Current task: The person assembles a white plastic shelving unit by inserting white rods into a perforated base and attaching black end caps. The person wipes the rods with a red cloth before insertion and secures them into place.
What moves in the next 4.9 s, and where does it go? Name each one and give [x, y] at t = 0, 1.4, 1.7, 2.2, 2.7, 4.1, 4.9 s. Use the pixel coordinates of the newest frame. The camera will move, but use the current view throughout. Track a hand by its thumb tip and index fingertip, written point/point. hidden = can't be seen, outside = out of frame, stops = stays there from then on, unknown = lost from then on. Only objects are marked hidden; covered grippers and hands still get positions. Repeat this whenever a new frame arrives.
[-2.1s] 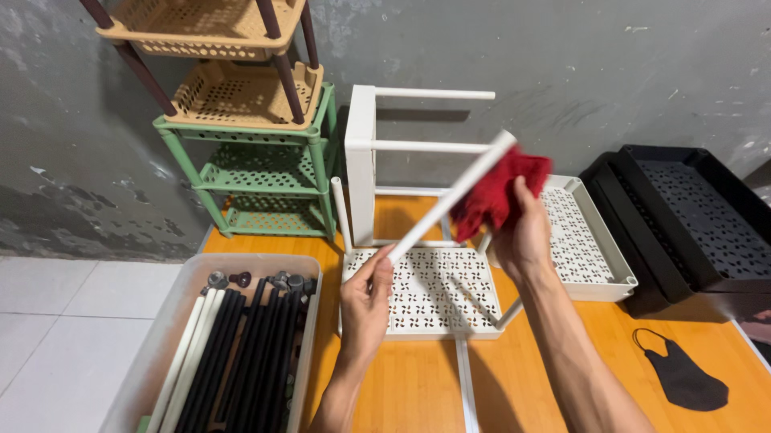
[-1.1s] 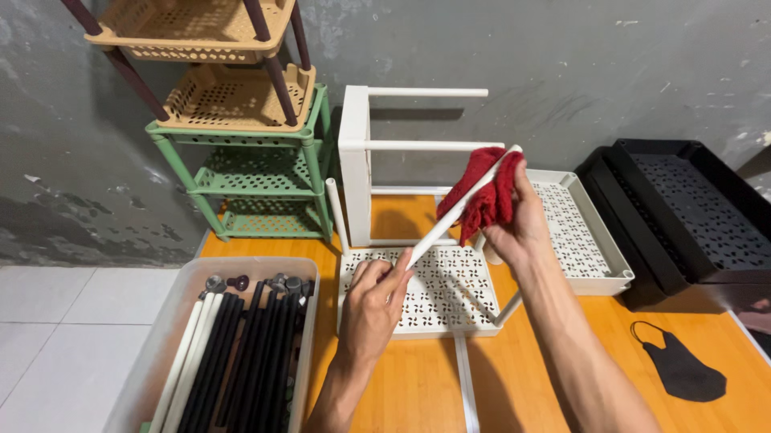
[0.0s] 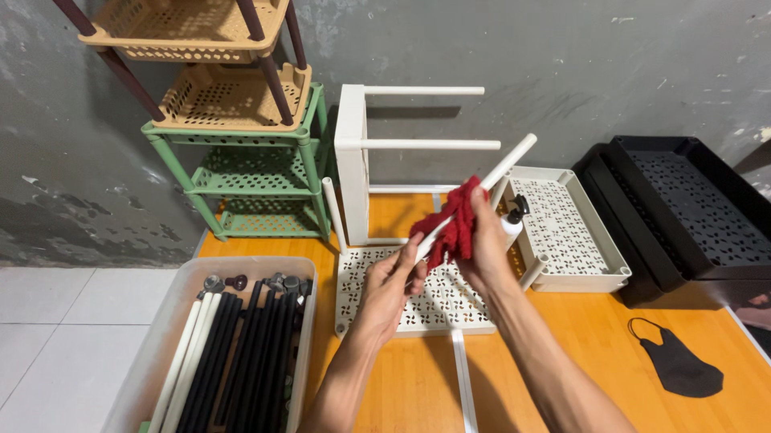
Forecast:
white plastic rod: [473, 198] [465, 192] [462, 176] [464, 167] [502, 157] [400, 233] [410, 234]
red cloth: [451, 223] [413, 279] [417, 265] [413, 263] [392, 271] [373, 218] [387, 220]
left hand: [410, 249]/[422, 238] [424, 263]/[421, 228] [428, 256]/[422, 217] [427, 256]/[417, 216] [398, 255]/[385, 239] [375, 208]/[387, 194] [388, 212]/[403, 202]
right hand: [476, 188]/[454, 197] [456, 201]/[463, 166] [439, 200]/[438, 185] [438, 206]/[441, 178] [471, 197]/[473, 167] [433, 268]/[424, 279] [437, 276]/[442, 269]

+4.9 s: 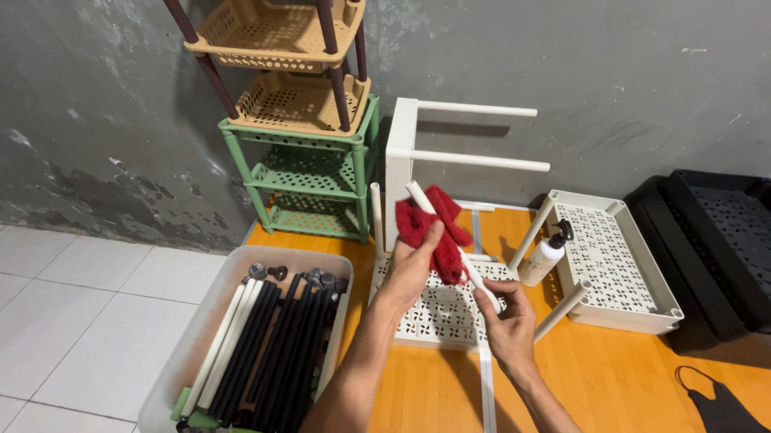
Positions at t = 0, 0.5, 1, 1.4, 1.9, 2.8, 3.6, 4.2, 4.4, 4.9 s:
white plastic rod: [454, 247] [442, 249] [430, 215] [428, 200] [491, 200] [514, 163] [453, 244] [463, 244] [455, 231] [451, 222]
red cloth: [434, 231] [427, 235] [430, 229] [443, 247] [454, 258] [447, 258] [434, 231] [450, 234] [443, 222] [441, 219]
left hand: [436, 223]/[450, 215] [430, 225]/[439, 217] [429, 215]/[442, 207] [443, 231]/[459, 226] [462, 266]/[457, 245] [454, 249]/[457, 257] [437, 209]/[452, 207] [456, 204]/[467, 214] [449, 193]/[461, 203] [448, 192]/[461, 201]
right hand: [477, 291]/[483, 285] [480, 291]/[458, 290] [489, 269]/[473, 264] [479, 266]/[461, 291] [462, 227]/[464, 215] [485, 213]/[496, 174] [477, 274]/[458, 272] [480, 275]/[475, 264] [475, 283]/[478, 269] [480, 286]/[481, 281]

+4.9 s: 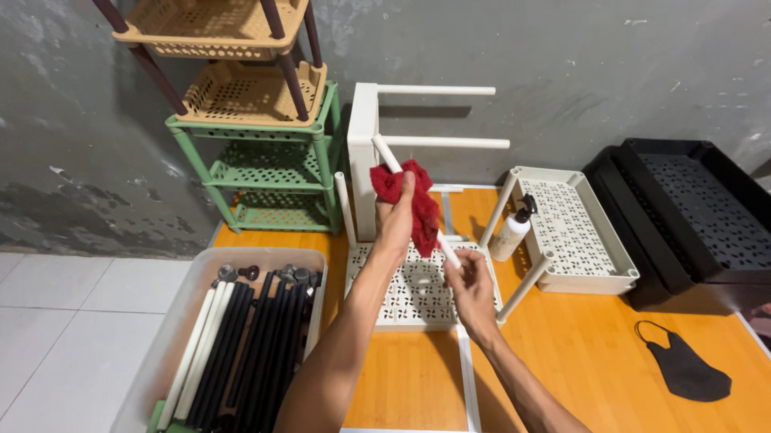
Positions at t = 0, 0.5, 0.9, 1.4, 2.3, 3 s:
white plastic rod: [418, 204] [414, 201] [436, 185] [485, 171] [527, 187] [456, 170]
red cloth: [407, 202] [418, 222] [423, 244] [433, 255] [458, 267] [449, 268]
left hand: [412, 175]/[426, 183] [422, 196]/[435, 206] [438, 235]/[429, 225] [449, 255]/[441, 240] [464, 270]/[449, 240] [437, 256]/[438, 238]
right hand: [451, 265]/[453, 261] [454, 267]/[447, 261] [468, 224]/[460, 217] [466, 185]/[467, 173] [511, 194]/[508, 179] [455, 229]/[453, 189]

